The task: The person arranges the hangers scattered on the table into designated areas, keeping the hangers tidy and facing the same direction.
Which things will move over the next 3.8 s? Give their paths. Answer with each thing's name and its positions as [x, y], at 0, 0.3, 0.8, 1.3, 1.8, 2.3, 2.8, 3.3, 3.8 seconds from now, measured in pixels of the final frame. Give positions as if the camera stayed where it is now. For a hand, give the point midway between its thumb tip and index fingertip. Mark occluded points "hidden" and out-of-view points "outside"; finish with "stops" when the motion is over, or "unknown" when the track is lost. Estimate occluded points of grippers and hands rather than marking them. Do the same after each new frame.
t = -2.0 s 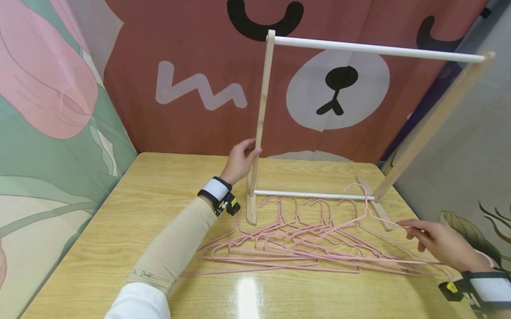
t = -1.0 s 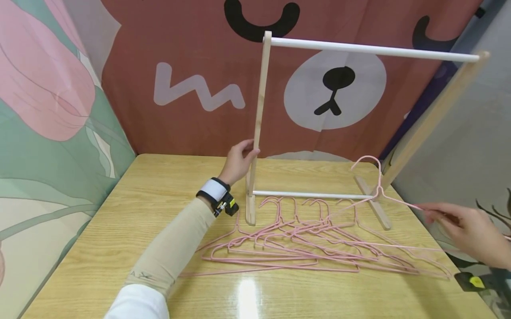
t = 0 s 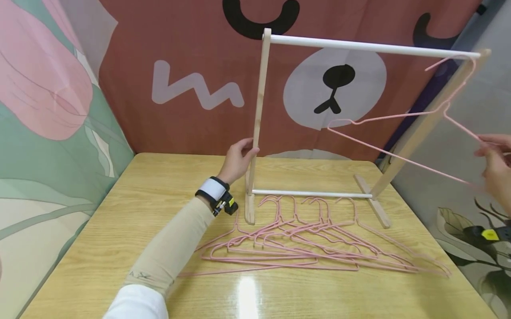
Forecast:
pink wire hanger: [431, 139] [451, 119] [451, 120] [435, 126] [432, 128] [433, 130] [429, 131] stops
right hand: [481, 137] [499, 117] [502, 114] [485, 125] [477, 132] [473, 133] [468, 136] [463, 170] [429, 212]

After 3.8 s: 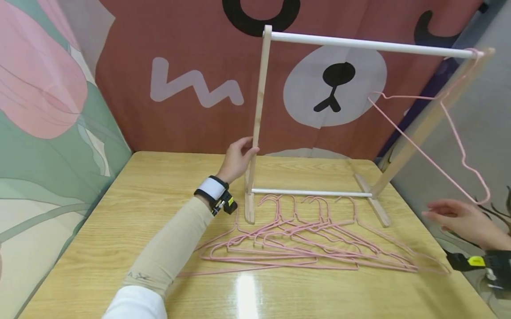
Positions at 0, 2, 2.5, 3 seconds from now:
right hand: [429, 212] [414, 254] unknown

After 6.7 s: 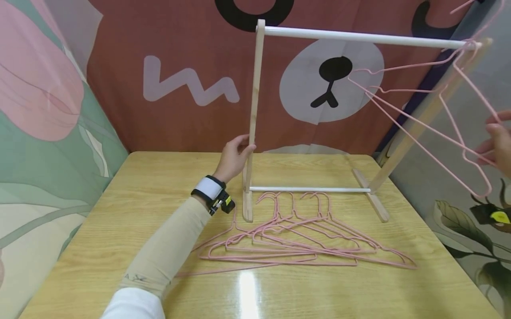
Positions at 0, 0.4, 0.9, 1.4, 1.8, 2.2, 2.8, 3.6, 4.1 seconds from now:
pink wire hanger: [439, 99] [428, 107] [420, 118] [422, 122] [418, 122] [417, 124] [413, 126] [418, 128] [418, 128]
right hand: [492, 120] [473, 126] [462, 134] [458, 145] [452, 154] [442, 162] [426, 182] [376, 238] [375, 243]

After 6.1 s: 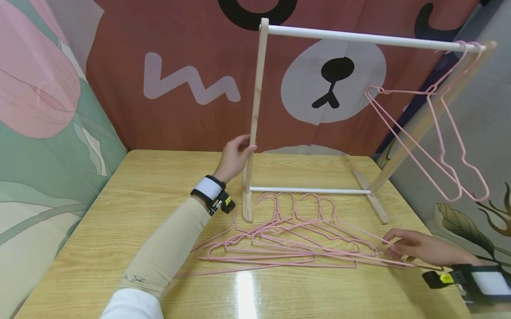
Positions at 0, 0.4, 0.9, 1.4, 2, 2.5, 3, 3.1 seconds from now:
pink wire hanger: [337, 238] [340, 237] [345, 234] [347, 228] [352, 195] [360, 166] [379, 140] [389, 133]
right hand: [391, 247] [396, 243] [403, 243] [410, 238] [411, 223] [406, 205] [412, 180] [416, 174]

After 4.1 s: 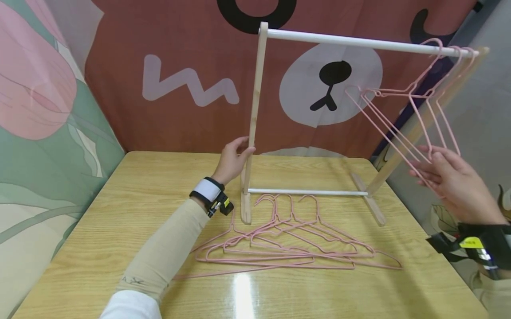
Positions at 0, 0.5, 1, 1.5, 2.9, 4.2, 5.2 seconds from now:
right hand: [428, 151] [425, 152] [420, 160] [406, 178] [355, 242] [364, 247] [361, 248]

